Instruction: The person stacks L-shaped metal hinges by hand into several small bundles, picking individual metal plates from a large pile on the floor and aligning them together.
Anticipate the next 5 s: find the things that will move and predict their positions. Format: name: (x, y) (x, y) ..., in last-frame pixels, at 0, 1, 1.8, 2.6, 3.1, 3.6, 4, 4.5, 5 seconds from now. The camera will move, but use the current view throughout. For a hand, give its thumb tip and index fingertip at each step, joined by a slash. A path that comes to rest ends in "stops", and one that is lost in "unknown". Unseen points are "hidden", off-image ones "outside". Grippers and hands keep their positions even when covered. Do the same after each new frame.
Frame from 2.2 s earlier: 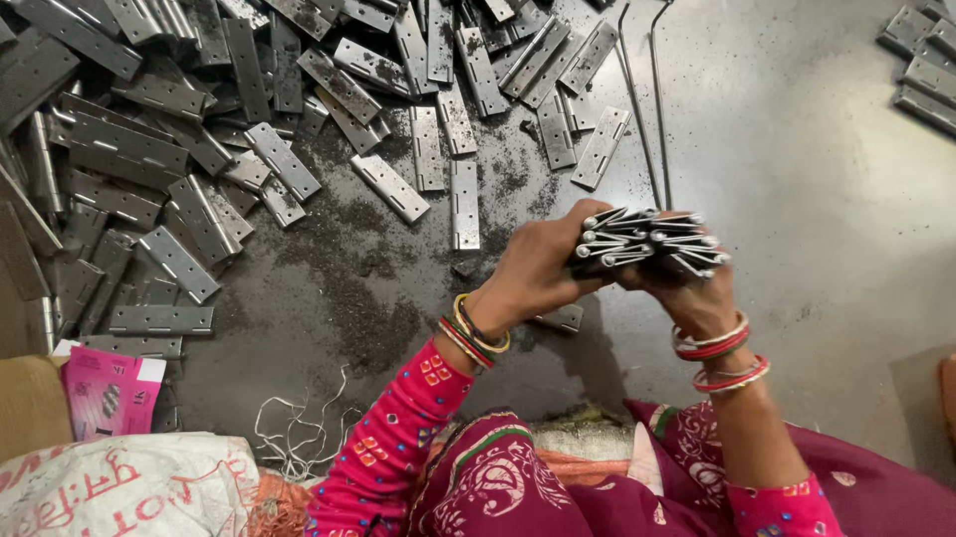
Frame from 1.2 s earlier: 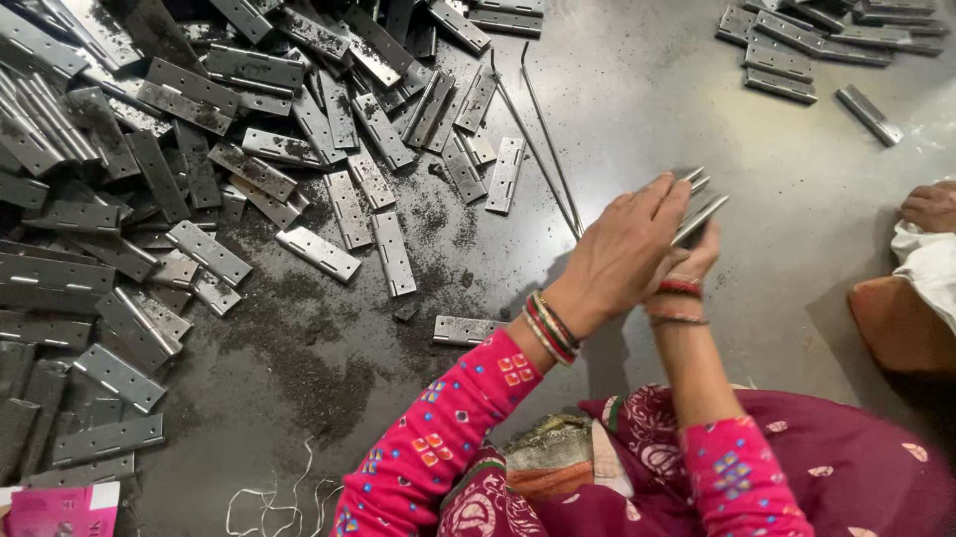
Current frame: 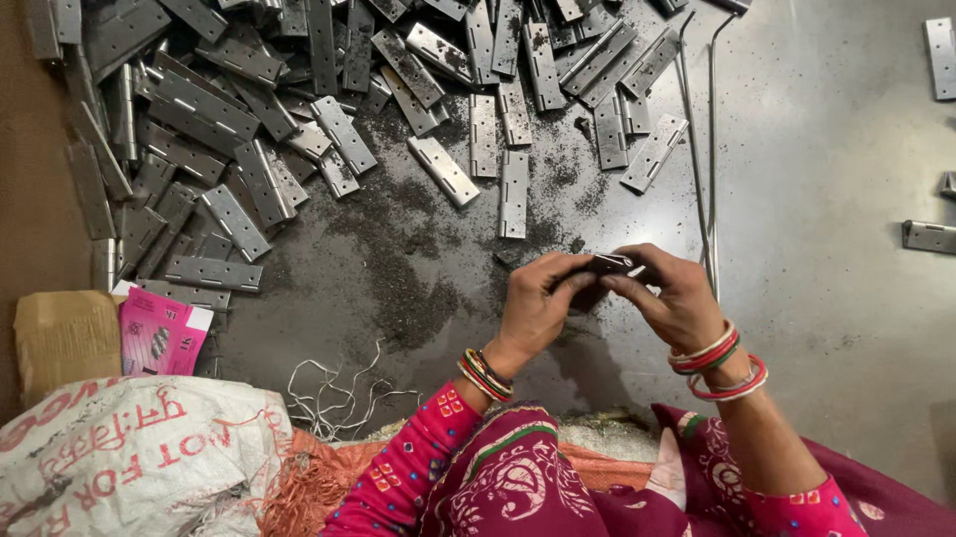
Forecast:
bundle of metal hinges: (605, 267) (663, 167) (667, 149) (646, 165) (630, 156) (616, 160) (700, 169) (644, 245) (657, 275)
steel hinge: (605, 265) (658, 162) hidden hidden hidden hidden hidden hidden hidden
shiny steel hinge: (514, 194) (451, 153) (545, 67) hidden hidden hidden hidden hidden hidden
left hand: (584, 273)/(590, 259) (470, 177)/(421, 160) (565, 98)/(550, 100) (629, 153)/(609, 126) (625, 126)/(579, 106) (619, 178)/(581, 142) (648, 228)/(620, 155) (622, 257)/(642, 205) (629, 291)/(646, 218)
right hand: (611, 282)/(617, 256) (662, 155)/(695, 157) (673, 107)/(686, 119) (641, 121)/(646, 115) (615, 99)/(637, 121) (616, 155)/(630, 140) (661, 222)/(686, 175) (630, 249)/(662, 212) (616, 295)/(644, 254)

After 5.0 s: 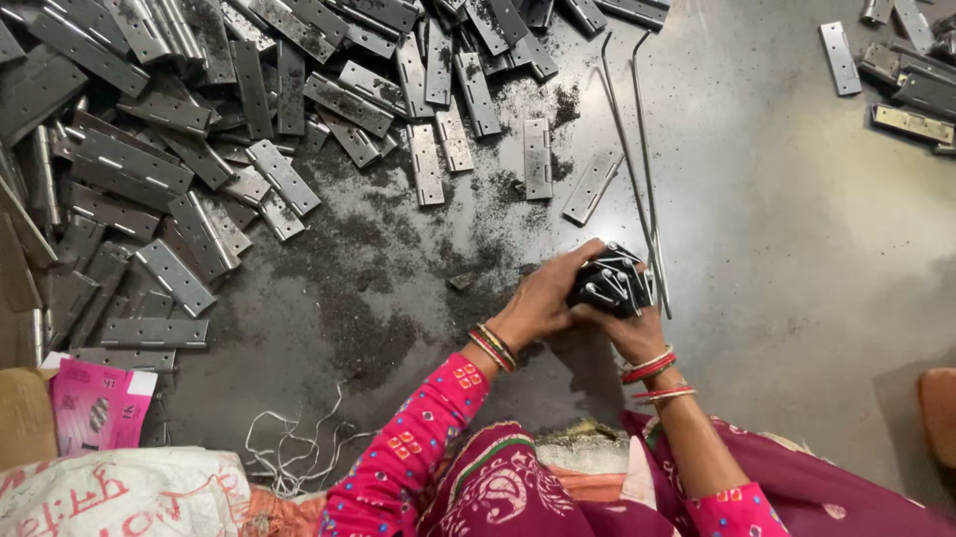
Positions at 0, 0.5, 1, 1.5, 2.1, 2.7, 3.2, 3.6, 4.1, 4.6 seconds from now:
bundle of metal hinges: (612, 283) (695, 278) (625, 267) (614, 275) (712, 249) hidden hidden hidden hidden hidden
dark steel hinge: (593, 185) (593, 185) (593, 185) (593, 185) (593, 185) (585, 190) (689, 245) (657, 253) (645, 255) (639, 255)
left hand: (588, 302)/(593, 231) (630, 297)/(640, 218) (599, 278)/(618, 233) (580, 284)/(609, 233) (637, 256)/(614, 230) (565, 202)/(562, 184) (627, 271)/(620, 250) (541, 173)/(516, 157) (524, 179)/(505, 154) (522, 160)/(513, 152)
right hand: (578, 306)/(599, 264) (635, 298)/(682, 248) (611, 271)/(628, 245) (587, 287)/(595, 265) (752, 223)/(734, 219) (672, 250)/(679, 237) (650, 253)/(666, 246) (622, 256)/(639, 247) (619, 258)/(632, 255) (612, 260)/(628, 260)

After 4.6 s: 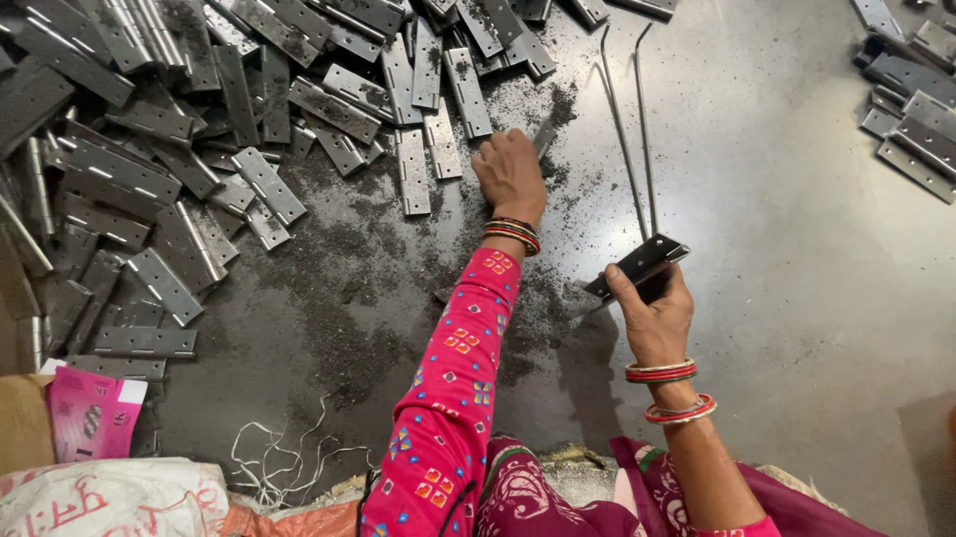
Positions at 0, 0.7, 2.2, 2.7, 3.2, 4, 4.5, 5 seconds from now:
dark steel hinge: (636, 267) (652, 284) (713, 272) (670, 277) (663, 275) (678, 285) (694, 288) (688, 286)
steel hinge: (535, 151) (500, 190) (438, 243) (592, 383) (408, 371) (605, 300) (575, 88) (465, 258)
left hand: (525, 158)/(516, 150) (506, 201)/(504, 200) (448, 256)/(440, 257) (575, 382)/(578, 361) (412, 387)/(404, 379) (603, 305)/(592, 295) (587, 78)/(576, 87) (462, 253)/(464, 252)
right hand: (611, 268)/(630, 268) (638, 255)/(644, 259) (717, 235)/(722, 236) (675, 245)/(682, 248) (666, 248)/(673, 244) (688, 253)/(688, 249) (709, 269)/(705, 266) (698, 262)/(695, 260)

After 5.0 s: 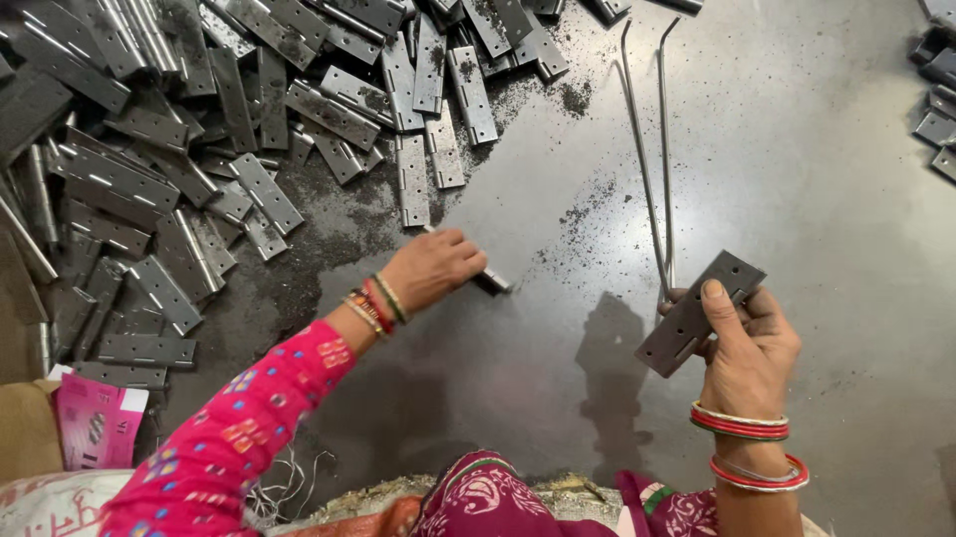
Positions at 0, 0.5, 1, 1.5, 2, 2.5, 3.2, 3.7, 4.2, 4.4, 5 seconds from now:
dark steel hinge: (701, 313) (716, 311) (701, 300) (655, 315) (639, 317) (593, 314) (514, 342) (523, 349) (555, 363) (517, 332) (567, 329)
steel hinge: (471, 264) (624, 160) (345, 331) hidden hidden hidden hidden hidden hidden hidden hidden
shiny steel hinge: (412, 180) (412, 180) (412, 180) (427, 165) (439, 152) (483, 296) hidden hidden hidden hidden hidden
shiny steel hinge: (444, 148) (444, 148) (444, 148) (444, 148) (439, 152) (464, 312) hidden hidden hidden hidden hidden
left hand: (468, 258)/(470, 257) (643, 171)/(632, 171) (348, 329)/(357, 320) (471, 137)/(413, 129) (464, 181)/(417, 157) (533, 304)/(482, 259) (517, 363)/(499, 302) (499, 361)/(493, 300) (509, 355)/(504, 321) (502, 350)/(491, 298) (553, 325)/(540, 305)
right hand: (714, 284)/(712, 279) (730, 280)/(729, 276) (710, 272)/(709, 266) (656, 287)/(654, 281) (638, 289)/(639, 282) (576, 321)/(590, 283) (520, 365)/(523, 297) (517, 371)/(519, 314) (526, 375)/(533, 327) (516, 360)/(518, 310) (592, 302)/(565, 302)

